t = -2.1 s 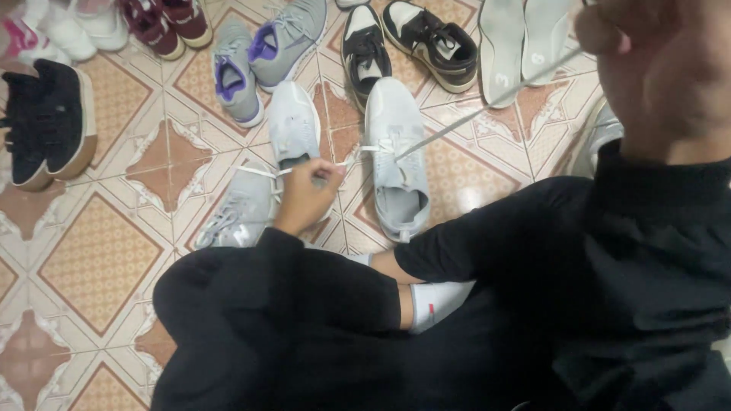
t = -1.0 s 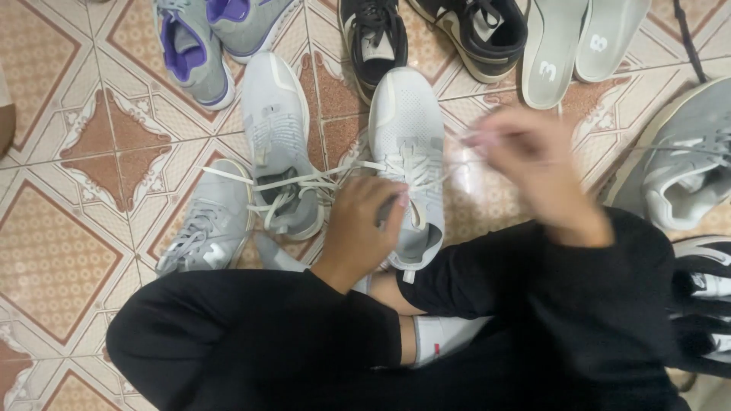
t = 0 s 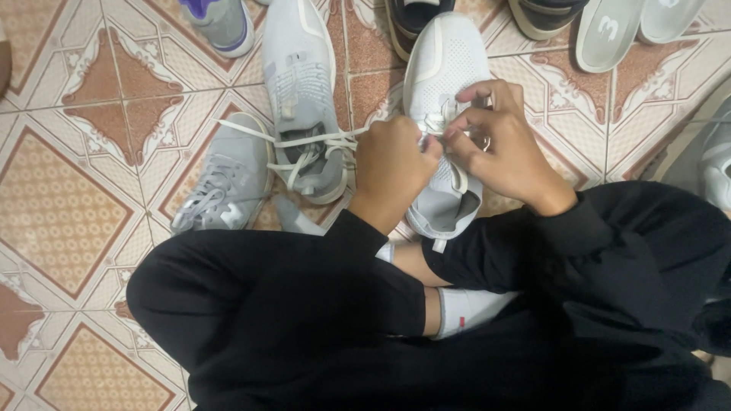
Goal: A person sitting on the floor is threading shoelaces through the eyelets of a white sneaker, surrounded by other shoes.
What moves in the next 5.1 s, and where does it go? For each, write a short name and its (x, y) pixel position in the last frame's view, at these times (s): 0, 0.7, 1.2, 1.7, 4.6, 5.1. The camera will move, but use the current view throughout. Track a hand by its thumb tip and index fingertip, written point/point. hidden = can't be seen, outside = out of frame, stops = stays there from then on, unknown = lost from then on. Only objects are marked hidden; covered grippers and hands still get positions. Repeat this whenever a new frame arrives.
white knit sneaker: (443, 126) (442, 126) (446, 127) (449, 125) (458, 132) (473, 105)
white shoelace: (434, 126) (430, 132) (432, 133) (431, 130) (398, 114) (464, 100)
left hand: (427, 141)/(416, 143) (419, 150)/(416, 151) (416, 151)/(415, 154) (414, 150)/(416, 146) outside (400, 66)/(403, 58)
right hand: (448, 139)/(452, 144) (443, 147)/(443, 154) (449, 153)/(443, 160) (436, 148)/(437, 157) (459, 136)/(456, 124) (482, 180)/(489, 137)

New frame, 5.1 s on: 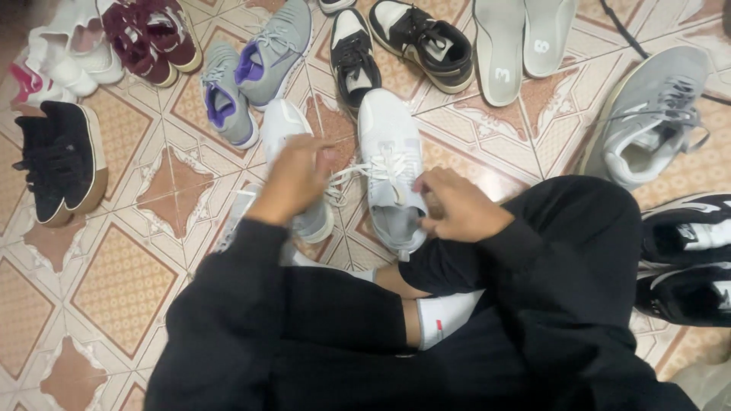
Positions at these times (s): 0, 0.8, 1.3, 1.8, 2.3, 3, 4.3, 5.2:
white knit sneaker: (392, 170) (396, 180) (397, 185) (399, 186) (401, 188) (400, 189) (397, 178) (395, 175)
white shoelace: (383, 168) (387, 173) (379, 183) (412, 193) (411, 179) (396, 186) stops
left hand: (326, 156)/(331, 150) (293, 157)/(302, 166) (13, 218)/(64, 211) (31, 342)/(126, 273) (216, 340)/(207, 280) (385, 194)/(380, 191) stops
right hand: (420, 225)/(417, 191) (418, 219)/(420, 198) (417, 221)/(417, 200) (418, 221)/(415, 190) (424, 221)/(418, 191) (427, 229)/(419, 199) (418, 215)/(407, 197) (404, 199)/(402, 195)

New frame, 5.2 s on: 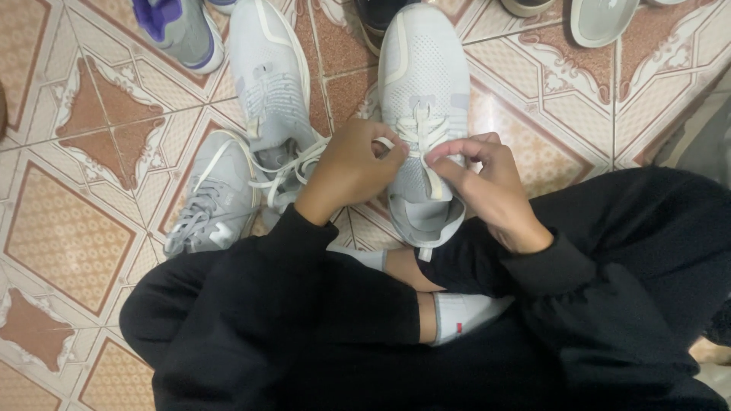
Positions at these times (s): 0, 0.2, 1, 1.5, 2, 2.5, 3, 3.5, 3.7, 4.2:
white knit sneaker: (424, 126) (422, 123) (419, 118) (415, 120) (407, 121) (408, 120) (408, 122) (416, 118) stops
right hand: (432, 164)/(428, 153) (426, 161)/(427, 159) (429, 151)/(429, 157) (426, 152)/(426, 158) (427, 159)/(430, 151) (427, 157)/(429, 147) (426, 162)/(433, 148) (429, 154)/(434, 142) stops

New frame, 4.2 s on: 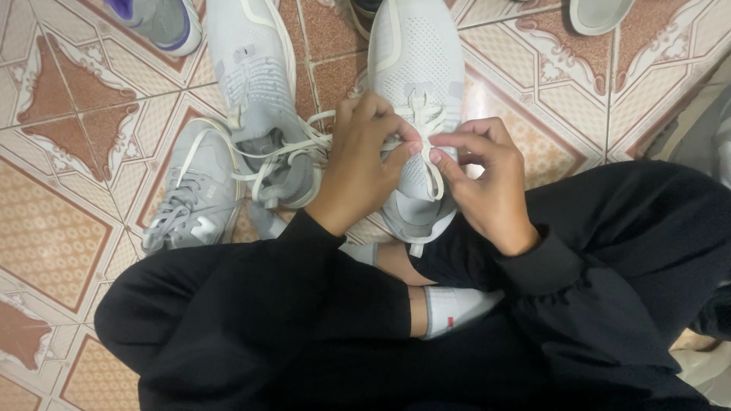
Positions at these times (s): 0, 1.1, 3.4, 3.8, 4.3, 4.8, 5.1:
white knit sneaker: (416, 116) (497, 142) (410, 238) (410, 238) (406, 172) (410, 171) (416, 169)
white shoelace: (419, 126) (493, 121) (558, 206) outside hidden (434, 258) (416, 174)
left hand: (412, 145)/(409, 147) (364, 108)/(366, 132) (509, 230)/(531, 212) outside unknown
right hand: (430, 151)/(433, 140) (557, 135)/(556, 127) unknown

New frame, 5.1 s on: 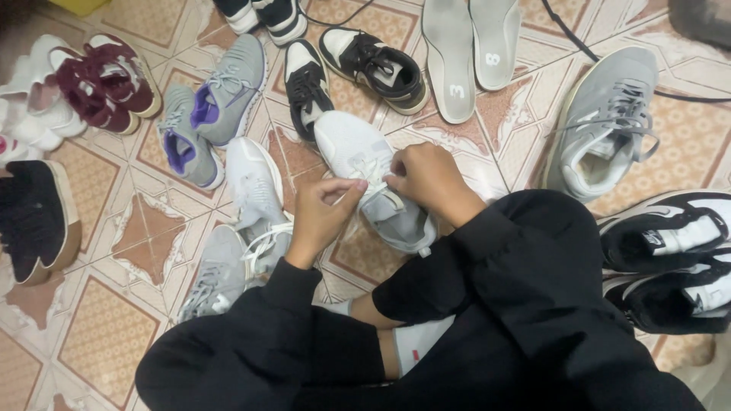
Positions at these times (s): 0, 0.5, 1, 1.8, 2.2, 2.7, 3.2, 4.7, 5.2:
white knit sneaker: (373, 179) (380, 178) (381, 177) (377, 176) (374, 172) (371, 172) (366, 177) (372, 166) (390, 154)
white shoelace: (370, 177) (374, 176) (376, 174) (388, 170) (387, 165) (385, 165) (384, 169) (402, 152) (409, 139)
left hand: (366, 185)/(364, 181) (377, 189)/(376, 186) (380, 185)/(381, 183) (386, 177)/(386, 179) (390, 172)/(393, 178) (393, 176)/(395, 180) (381, 179)/(381, 190) (397, 149)/(397, 152) (401, 167)/(397, 155)
right hand: (393, 179)/(398, 172) (400, 183)/(409, 177) (404, 179)/(410, 175) (411, 175)/(412, 179) (411, 169)/(415, 175) (413, 172)/(412, 168) (420, 159)/(423, 160) (604, 64)/(598, 58) unknown

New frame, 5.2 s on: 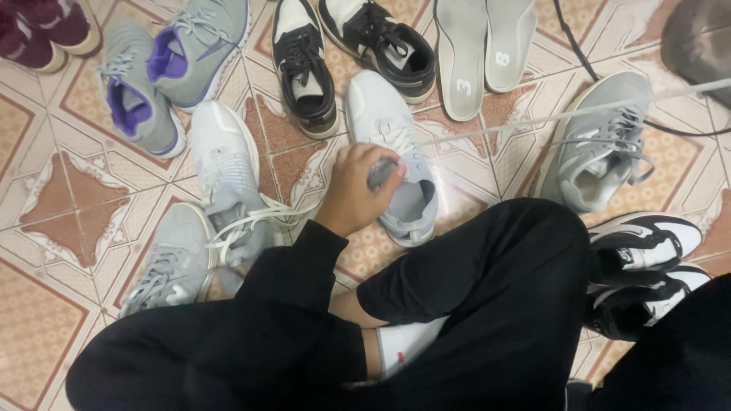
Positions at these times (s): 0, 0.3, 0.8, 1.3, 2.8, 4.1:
white knit sneaker: (392, 158) (390, 148) (405, 143) (404, 145) (411, 141) (409, 141)
white shoelace: (396, 138) (393, 133) (406, 124) (401, 128) (407, 134) (406, 138)
left hand: (402, 171)/(397, 158) (404, 183)/(398, 148) (394, 178)/(384, 155) (394, 176)/(385, 156) (399, 176)/(384, 149) (378, 155)/(378, 153)

